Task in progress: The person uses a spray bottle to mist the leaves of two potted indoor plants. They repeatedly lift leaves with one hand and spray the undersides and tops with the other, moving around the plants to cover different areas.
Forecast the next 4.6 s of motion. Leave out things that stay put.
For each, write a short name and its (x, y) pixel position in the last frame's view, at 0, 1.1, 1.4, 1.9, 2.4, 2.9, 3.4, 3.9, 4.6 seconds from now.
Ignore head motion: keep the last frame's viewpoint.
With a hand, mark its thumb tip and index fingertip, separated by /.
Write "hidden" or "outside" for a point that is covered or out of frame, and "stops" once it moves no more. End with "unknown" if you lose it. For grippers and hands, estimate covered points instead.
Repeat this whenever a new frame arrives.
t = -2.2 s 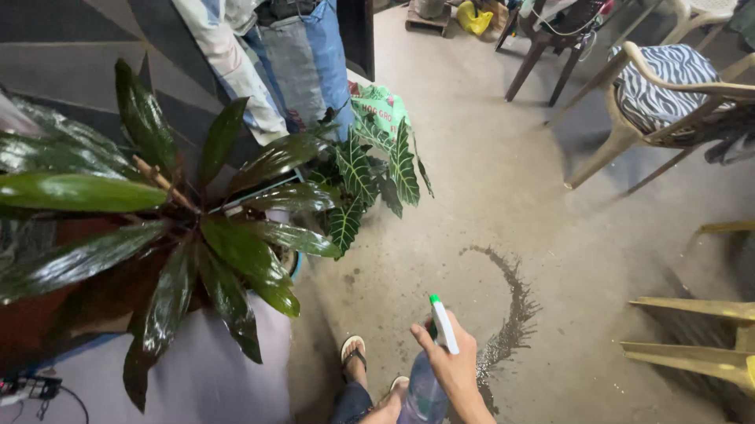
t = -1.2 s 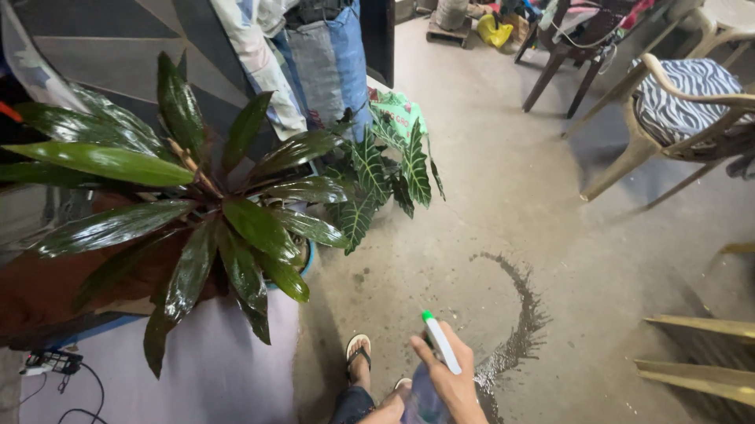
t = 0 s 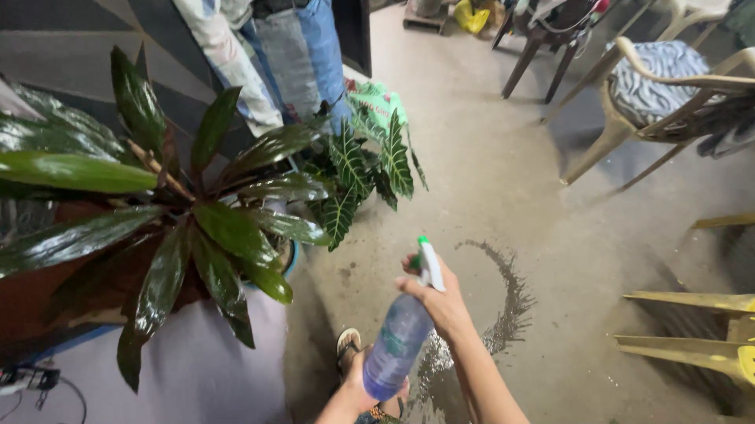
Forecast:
clear spray bottle with green and white trigger: (405, 324) (410, 332) (442, 333) (436, 304) (406, 289) (433, 276) (446, 266) stops
large white-veined alocasia leaf: (396, 159) (396, 159) (396, 159) (396, 159) (396, 159) (386, 172) (365, 173) (372, 174) (379, 153)
left hand: (386, 342)/(414, 365) (391, 340)/(404, 354) (387, 292)/(393, 296) (373, 230)/(381, 235) (385, 210)/(376, 210) (386, 193)/(369, 197) (348, 192)/(352, 196) (349, 188)/(349, 193) (349, 189)/(368, 191)
right hand: (396, 286)/(409, 260) (405, 300)/(408, 277) (434, 304)/(435, 284) (430, 285)/(434, 259) (400, 271)/(405, 248) (426, 270)/(419, 247) (438, 262)/(429, 241) (427, 263)/(423, 244) (433, 266)/(432, 255)

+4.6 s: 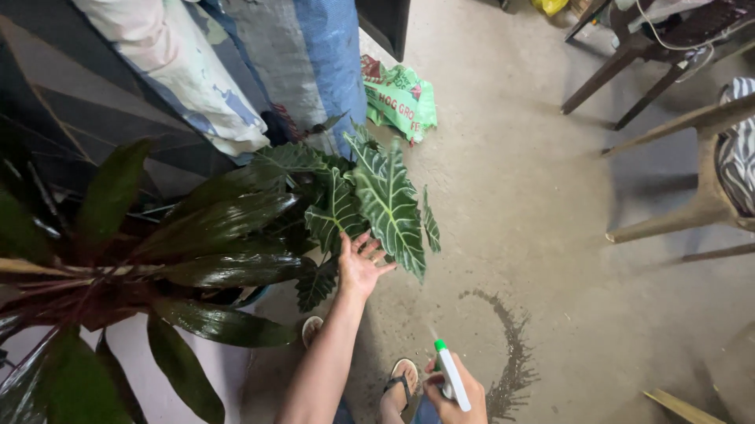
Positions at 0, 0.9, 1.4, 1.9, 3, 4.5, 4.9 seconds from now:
clear spray bottle with green and white trigger: (439, 395) (439, 403) (438, 392) (434, 391) (456, 398) (401, 350) (400, 346)
large white-veined alocasia leaf: (388, 206) (407, 203) (374, 232) (408, 224) (391, 223) (311, 179) (311, 180)
left hand: (341, 234)/(366, 237) (391, 257)/(411, 222) (337, 226)/(331, 204) (382, 252)/(395, 252) (382, 277)/(405, 258) (293, 180)/(297, 171) (291, 181)/(298, 171)
right hand: (428, 386)/(430, 368) (424, 385)/(429, 354) (424, 380)/(426, 357) (418, 375)/(423, 357) (444, 393)/(444, 364) (384, 339)/(387, 322) (386, 334)/(386, 307)

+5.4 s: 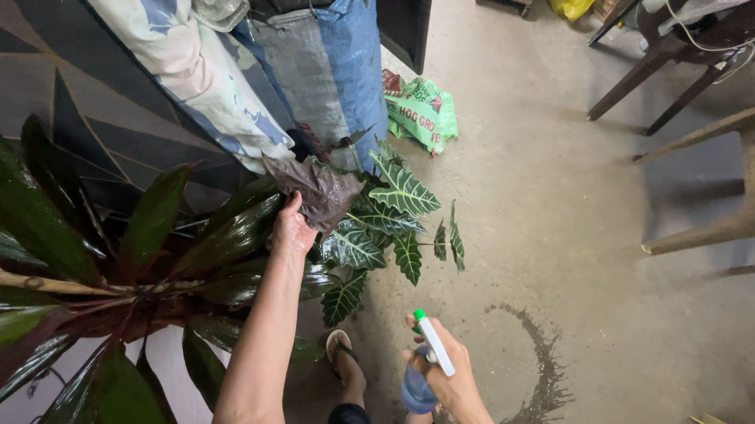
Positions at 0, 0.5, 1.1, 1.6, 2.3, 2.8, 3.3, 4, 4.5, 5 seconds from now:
clear spray bottle with green and white trigger: (425, 366) (420, 362) (427, 365) (428, 367) (474, 373) (505, 373) (486, 381) (525, 362) (517, 367) (511, 378)
large white-veined alocasia leaf: (319, 191) (335, 198) (335, 206) (345, 205) (380, 217) (421, 250) stops
left hand: (300, 190)/(306, 182) (320, 202)/(323, 193) (322, 208)/(326, 198) (330, 207)/(330, 221) (386, 228)/(388, 229) (388, 262)/(390, 258) (415, 342)/(446, 351) (434, 356)/(450, 351) (436, 362)/(446, 348) (452, 358)/(463, 360)
right hand: (406, 355)/(408, 323) (398, 355)/(401, 320) (411, 360)/(409, 332) (405, 358)/(409, 326) (466, 358)/(469, 341) (502, 356)/(497, 336) (521, 362)/(526, 329) (611, 366)/(594, 355) (572, 355)/(603, 307) (520, 349)/(534, 317)

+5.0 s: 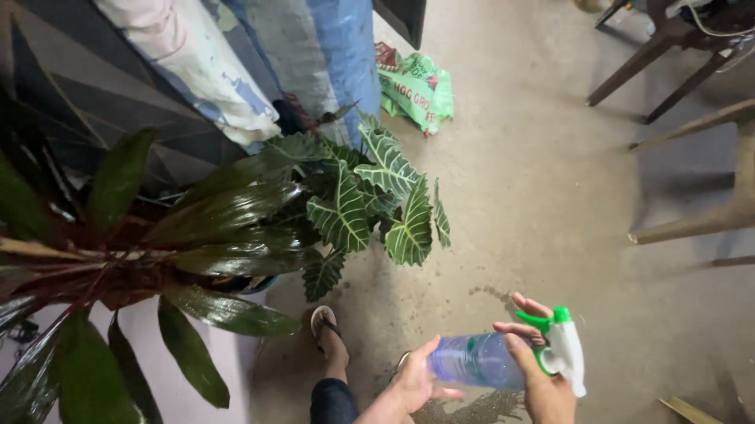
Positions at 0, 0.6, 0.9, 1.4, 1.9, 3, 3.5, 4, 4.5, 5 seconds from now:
clear spray bottle with green and white trigger: (495, 359) (430, 376) (409, 361) (409, 362) (416, 356) (405, 339) (399, 323) (385, 331) (389, 331) (392, 332)
white-veined alocasia leaf: (341, 214) (341, 214) (341, 212) (337, 207) (355, 220) (331, 171) (315, 171) (311, 173) stops
left hand: (438, 338)/(450, 340) (344, 251)/(319, 243) (333, 222)/(328, 243) (338, 229)/(328, 220) (370, 240)/(365, 242) (348, 202)/(339, 203) (317, 178)/(308, 196) (310, 173)/(316, 181) (309, 173)/(312, 181) (305, 171)/(308, 172)
right hand: (507, 331)/(524, 300) (408, 365)/(413, 324) (389, 345)/(393, 324) (391, 344)/(400, 334) (408, 347)/(406, 330) (392, 328)/(388, 302) (378, 309)/(388, 313) (362, 314)/(376, 311) (365, 314)/(379, 310) (364, 313)/(382, 314)

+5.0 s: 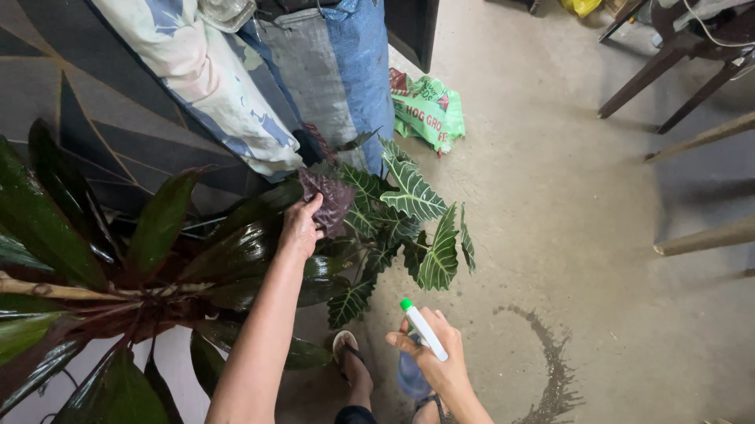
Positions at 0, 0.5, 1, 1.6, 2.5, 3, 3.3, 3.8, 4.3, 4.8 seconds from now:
clear spray bottle with green and white trigger: (418, 353) (424, 355) (428, 357) (451, 366) (511, 392) (498, 374) (479, 354) (477, 355) (489, 369) (483, 348)
white-veined alocasia leaf: (329, 198) (332, 198) (343, 199) (361, 203) (349, 218) stops
white-veined alocasia leaf: (467, 243) (467, 243) (467, 243) (467, 243) (449, 223) (434, 220) (399, 193) (397, 196) (396, 193) (391, 192)
left hand: (321, 194)/(324, 194) (325, 192)/(328, 189) (337, 195)/(336, 203) (375, 217)/(380, 216) (477, 260)/(482, 242) (416, 225)/(418, 224) (386, 219)/(383, 221) (387, 218)/(386, 219) (383, 214)/(373, 227) (377, 218)/(373, 211)
right hand: (388, 335)/(406, 335) (395, 338)/(409, 332) (398, 338)/(412, 333) (429, 346)/(441, 338) (491, 370)/(500, 359) (486, 361)/(491, 344) (463, 334)/(472, 327) (458, 337)/(470, 334) (463, 350)/(476, 346) (460, 333)/(471, 330)

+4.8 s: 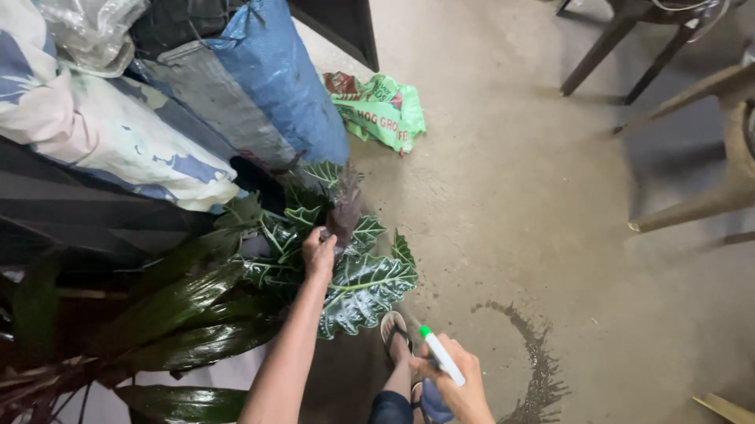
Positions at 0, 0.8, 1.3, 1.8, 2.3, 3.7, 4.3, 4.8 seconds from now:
clear spray bottle with green and white trigger: (436, 379) (436, 335) (458, 315) (475, 296) (476, 296) (504, 290) (475, 284) (472, 285)
white-veined alocasia leaf: (346, 208) (345, 192) (345, 186) (342, 176) (357, 166) (432, 131) stops
white-veined alocasia leaf: (366, 233) (366, 233) (366, 233) (366, 233) (366, 233) (312, 209) (298, 187) (299, 193)
left hand: (335, 237)/(331, 229) (359, 247)/(355, 236) (343, 254)/(342, 242) (336, 254)/(334, 236) (335, 247)/(321, 220) (352, 249)/(357, 208) (307, 209)/(304, 209) (303, 207)/(305, 207)
right hand: (412, 365)/(424, 361) (427, 334)/(419, 315) (435, 307)/(437, 302) (448, 293)/(460, 292) (449, 296)/(454, 290) (479, 285)/(478, 284) (454, 281)/(453, 280) (442, 284)/(459, 283)

